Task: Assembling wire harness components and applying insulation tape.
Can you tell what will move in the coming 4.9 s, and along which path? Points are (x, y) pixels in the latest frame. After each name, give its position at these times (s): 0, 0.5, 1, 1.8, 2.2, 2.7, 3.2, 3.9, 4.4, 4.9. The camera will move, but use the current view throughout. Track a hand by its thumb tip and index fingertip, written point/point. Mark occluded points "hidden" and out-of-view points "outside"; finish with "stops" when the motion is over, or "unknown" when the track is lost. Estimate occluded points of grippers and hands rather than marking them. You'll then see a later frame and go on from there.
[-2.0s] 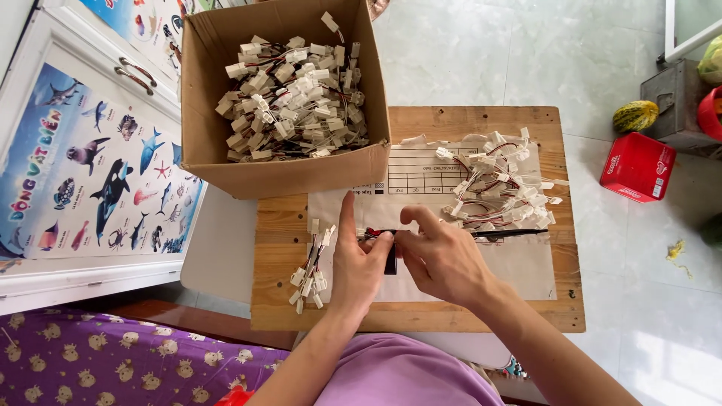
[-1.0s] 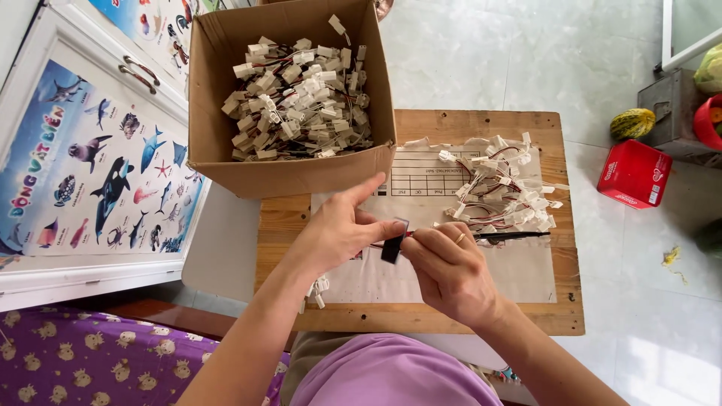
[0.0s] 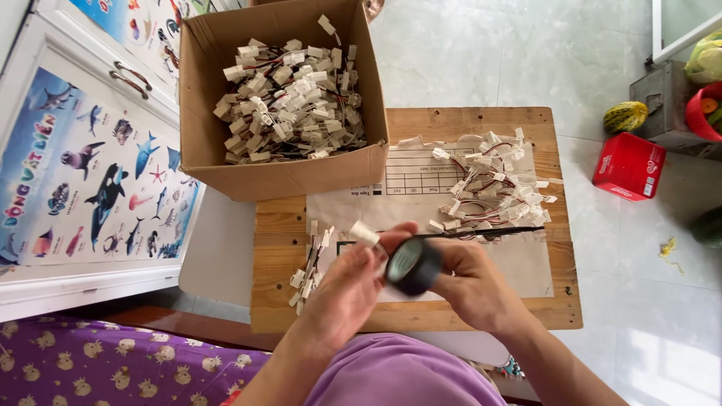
black insulation tape roll: (413, 266) (400, 242) (393, 259) (363, 241) (341, 240) (288, 229) (302, 223) (327, 252) (342, 273) (373, 260)
wire harness with white connectors: (402, 259) (400, 257) (402, 248) (392, 267) (378, 268) (310, 263) (314, 270) stops
wire harness with white connectors: hidden hidden hidden hidden hidden (467, 184) (411, 221) (379, 237) (382, 236) (386, 239)
left hand: (362, 254)/(404, 241) (393, 273)/(392, 227) (399, 265)/(399, 239) (383, 252)/(367, 228) (369, 249)/(349, 225) (319, 231)/(293, 220) (323, 222)/(304, 209) (328, 246)/(334, 232) (343, 274)/(319, 207) (372, 254)/(325, 204)
right hand: (407, 271)/(390, 254) (405, 269)/(404, 280) (407, 260)/(401, 245) (400, 279)/(390, 276) (392, 274)/(381, 272) (469, 195)/(457, 196) (398, 225)/(393, 219) (381, 239)/(365, 236) (381, 245)/(370, 244) (391, 249)/(387, 246)

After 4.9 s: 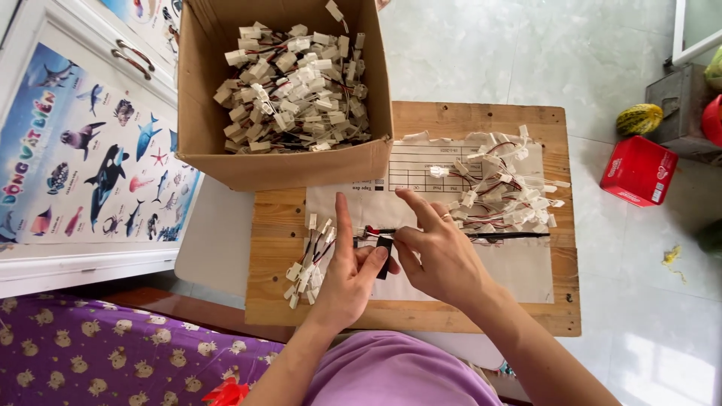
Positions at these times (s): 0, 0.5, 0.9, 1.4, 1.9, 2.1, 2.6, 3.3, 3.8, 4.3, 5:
black insulation tape roll: (382, 256) (391, 254) (394, 251) (392, 250) (386, 252) (388, 251) (391, 231) (417, 228) (409, 286) (401, 257) (375, 251)
wire harness with white connectors: (397, 236) (401, 233) (404, 231) (401, 232) (398, 232) (397, 233) (406, 232) (423, 221) (414, 250) (411, 253) (417, 255)
left hand: (381, 250)/(336, 197) (390, 234)/(348, 190) (387, 251)/(353, 194) (391, 233)/(358, 191) (356, 224)/(351, 198) (385, 209)/(379, 189) (405, 200)/(402, 187) (410, 259)/(401, 247) (402, 245)/(431, 240) (399, 270)/(402, 217) (385, 250)/(385, 235)
right hand: (401, 246)/(397, 242) (402, 248)/(402, 243) (404, 248)/(402, 238) (404, 248)/(405, 243) (401, 245)/(399, 239) (403, 243)/(401, 240) (410, 239)/(406, 232) (442, 225)/(432, 232) (426, 258)/(418, 263) (410, 259)/(403, 233) (421, 253)/(402, 249)

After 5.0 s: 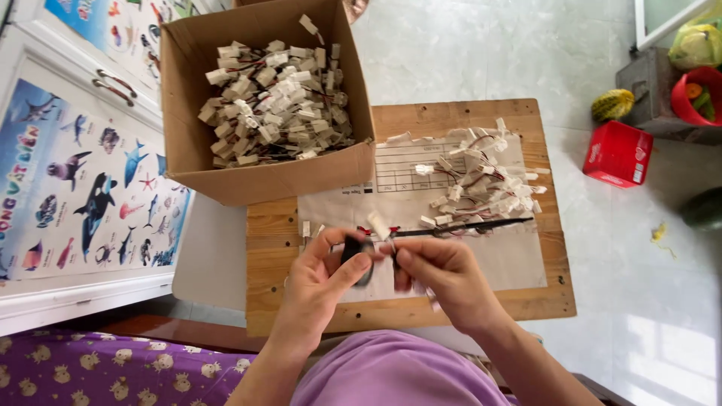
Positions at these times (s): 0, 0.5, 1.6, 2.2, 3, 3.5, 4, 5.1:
black insulation tape roll: (357, 259) (352, 231) (332, 205) (321, 205) (367, 262) (376, 259) (376, 258) (403, 250)
wire harness with white connectors: (398, 259) (385, 280) (266, 269) stops
wire harness with white connectors: hidden (455, 171) (471, 150) (373, 214) (376, 242) (382, 237) (385, 238) (418, 230)
left hand: (366, 257)/(366, 242) (374, 241)/(361, 211) (354, 208)/(337, 185) (355, 211)/(334, 183) (372, 261)/(328, 209) (375, 242)/(331, 197) (355, 239)/(321, 197) (407, 265)/(389, 211)
right hand: (403, 256)/(385, 254) (387, 264)/(367, 262) (496, 147)/(491, 144) (370, 225)/(364, 220) (387, 251)/(382, 247) (386, 255)/(384, 247) (391, 242)/(389, 235) (416, 237)/(407, 233)

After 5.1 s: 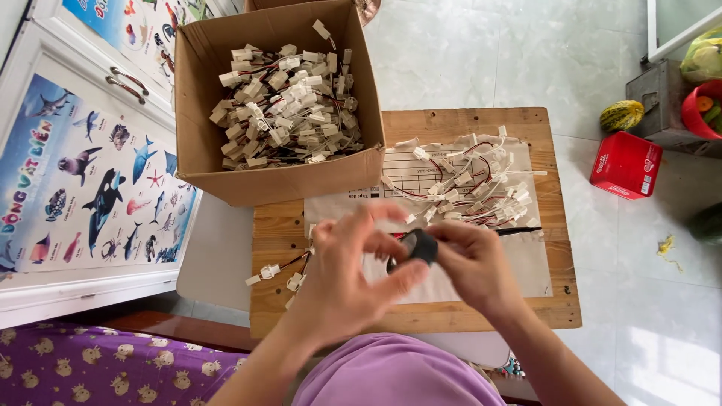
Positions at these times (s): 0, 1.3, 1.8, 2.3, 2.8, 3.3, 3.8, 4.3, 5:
black insulation tape roll: (413, 253) (396, 262) (390, 306) (378, 244) (305, 235) (322, 221) (327, 223) (327, 230) (383, 268)
wire harness with white connectors: (429, 233) (406, 264) (407, 281) (411, 285) (340, 284) (322, 282) (322, 282) (322, 282) hidden
wire harness with white connectors: (416, 195) (416, 195) (416, 195) (416, 195) (416, 195) (408, 179) (378, 232) (383, 237) (395, 241)
left hand: (418, 268)/(402, 214) (400, 279)/(396, 232) (402, 279)/(405, 288) (392, 261)/(385, 231) (335, 242)/(317, 219) (350, 225)/(327, 206) (355, 231)/(333, 213) (348, 240)/(331, 218) (386, 265)/(335, 212)
right hand: (426, 240)/(417, 236) (412, 268)/(414, 264) (415, 280)/(409, 266) (406, 286)/(401, 283) (416, 207)/(403, 199) (406, 185)/(413, 192) (378, 239)/(370, 233) (397, 241)/(392, 239) (402, 257)/(408, 260)

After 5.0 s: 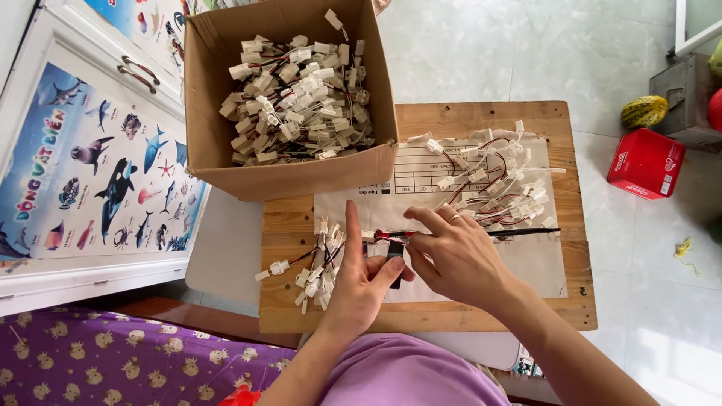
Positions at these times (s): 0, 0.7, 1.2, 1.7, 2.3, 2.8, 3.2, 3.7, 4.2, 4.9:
black insulation tape roll: (394, 264) (397, 260) (395, 264) (394, 267) (396, 267) (394, 261) (404, 249) (403, 256) (423, 276) (399, 250)
wire harness with white connectors: (408, 237) (411, 239) (410, 244) (407, 249) (408, 247) (405, 245) (414, 243) (407, 276) (434, 244) (404, 266)
left hand: (397, 260)/(347, 206) (391, 252)/(359, 196) (385, 261)/(362, 197) (387, 258)/(362, 199) (392, 259)/(363, 201) (397, 248)/(373, 199) (407, 269)/(365, 198) (386, 268)/(404, 246) (423, 300)/(425, 300) (390, 278)/(392, 274)
right hand: (413, 253)/(419, 256) (417, 256)/(419, 257) (414, 258)/(416, 259) (413, 265)/(414, 264) (416, 267)/(415, 263) (416, 267)/(410, 259) (419, 251)/(414, 247) (426, 289)/(417, 286) (447, 248)/(438, 256) (420, 273)/(416, 289)

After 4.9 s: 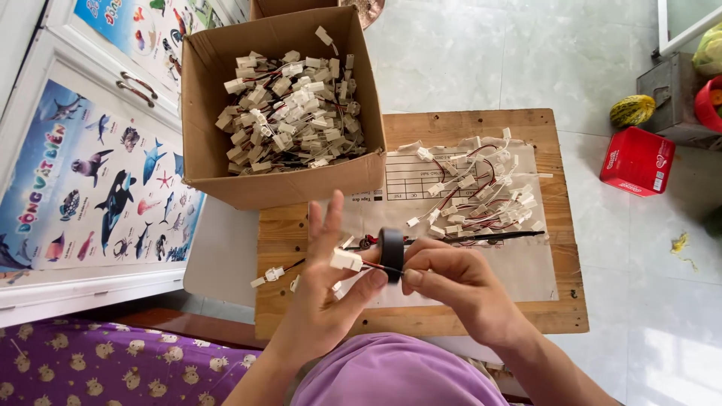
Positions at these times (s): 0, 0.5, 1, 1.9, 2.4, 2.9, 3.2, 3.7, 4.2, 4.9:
black insulation tape roll: (390, 255) (371, 267) (370, 322) (364, 231) (293, 237) (246, 263) (238, 263) (283, 249) (337, 235) (381, 273)
wire harness with white connectors: (398, 270) (380, 269) (369, 311) (407, 278) (315, 261) (315, 261) (315, 261) hidden hidden hidden
wire harness with white connectors: hidden hidden hidden hidden hidden hidden (499, 191) (477, 175) (391, 243) (397, 251)
wooden board with paper template: (417, 223) (417, 223) (417, 223) (417, 223) (442, 220) (400, 230) (409, 238) stops
left hand: (381, 284)/(384, 279) (369, 278)/(365, 228) (370, 281)/(382, 284) (388, 239)/(373, 213) (324, 242)/(296, 224) (263, 268)/(242, 254) (261, 263)/(239, 255) (304, 243)/(286, 229) (363, 239)/(346, 223) (384, 270)/(339, 212)
right hand: (412, 278)/(408, 293) (386, 281)/(380, 259) (381, 298)/(373, 285) (399, 262)/(386, 256) (607, 273)/(622, 278) (548, 318)/(560, 339) (499, 208)/(494, 198) (484, 183)/(473, 174) (391, 247)/(387, 239) (402, 262)/(400, 257)

